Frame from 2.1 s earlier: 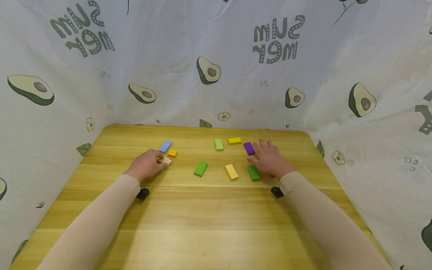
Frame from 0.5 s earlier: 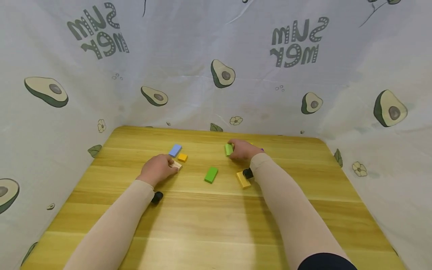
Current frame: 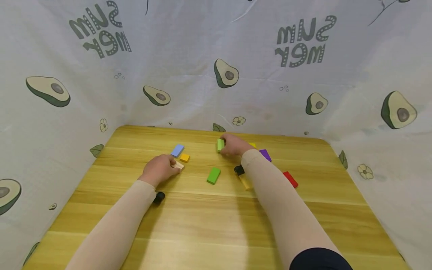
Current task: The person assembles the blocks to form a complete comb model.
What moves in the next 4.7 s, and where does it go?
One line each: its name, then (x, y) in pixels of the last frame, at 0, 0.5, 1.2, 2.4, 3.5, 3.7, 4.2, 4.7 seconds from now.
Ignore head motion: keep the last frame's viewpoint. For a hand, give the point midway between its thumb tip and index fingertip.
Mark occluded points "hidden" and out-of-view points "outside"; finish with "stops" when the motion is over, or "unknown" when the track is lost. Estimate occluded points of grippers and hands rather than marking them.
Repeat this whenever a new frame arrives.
green block: (214, 175) (214, 175) (214, 175) (214, 175) (216, 174) (216, 172) (219, 163) (220, 161)
right hand: (229, 146) (227, 147) (226, 152) (224, 178) (226, 175) (227, 172) (229, 164) (230, 162)

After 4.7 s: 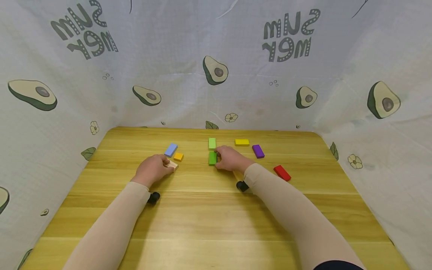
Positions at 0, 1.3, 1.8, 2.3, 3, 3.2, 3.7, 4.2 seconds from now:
right hand: (223, 159) (223, 157) (222, 157) (222, 156) (222, 156) (223, 155) (240, 165) (247, 175)

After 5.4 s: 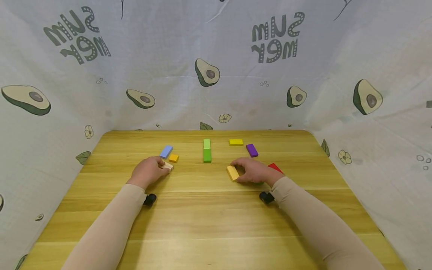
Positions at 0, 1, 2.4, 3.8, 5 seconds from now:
pale yellow block: (233, 173) (217, 171) (209, 171) stops
right hand: (242, 174) (226, 173) (219, 172) stops

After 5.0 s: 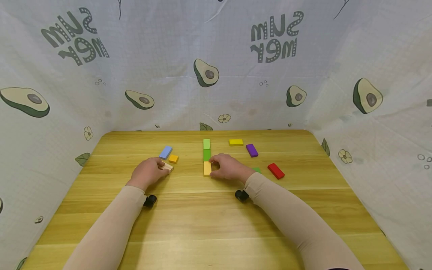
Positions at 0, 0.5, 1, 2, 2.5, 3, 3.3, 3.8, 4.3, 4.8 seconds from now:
left hand: (174, 170) (174, 170) (174, 170) (173, 170) (175, 167) (181, 160) (182, 161) stops
right hand: (217, 170) (219, 167) (237, 160) (280, 167) (282, 170) stops

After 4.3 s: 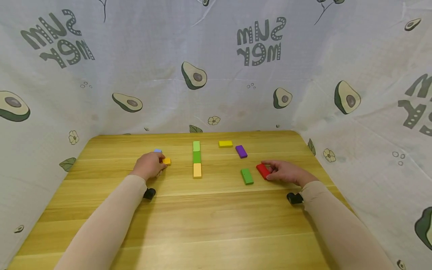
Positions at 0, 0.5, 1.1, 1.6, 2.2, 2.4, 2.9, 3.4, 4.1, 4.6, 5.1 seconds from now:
small orange square block: (167, 161) (168, 162) (175, 172) (181, 178) (190, 183) (192, 184) (194, 184) (195, 184) stops
left hand: (172, 163) (173, 165) (180, 175) (186, 181) (195, 186) (197, 187) (200, 187) (201, 187) stops

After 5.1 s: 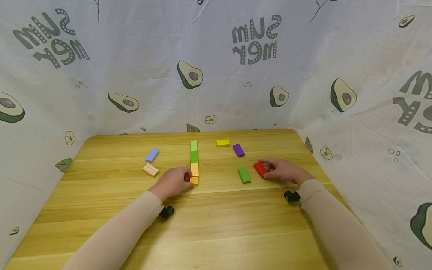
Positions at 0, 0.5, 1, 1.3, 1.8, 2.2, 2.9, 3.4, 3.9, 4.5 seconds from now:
left hand: (200, 184) (200, 184) (200, 184) (200, 184) (201, 183) (201, 184) (185, 168) (164, 165) (158, 167) (157, 170)

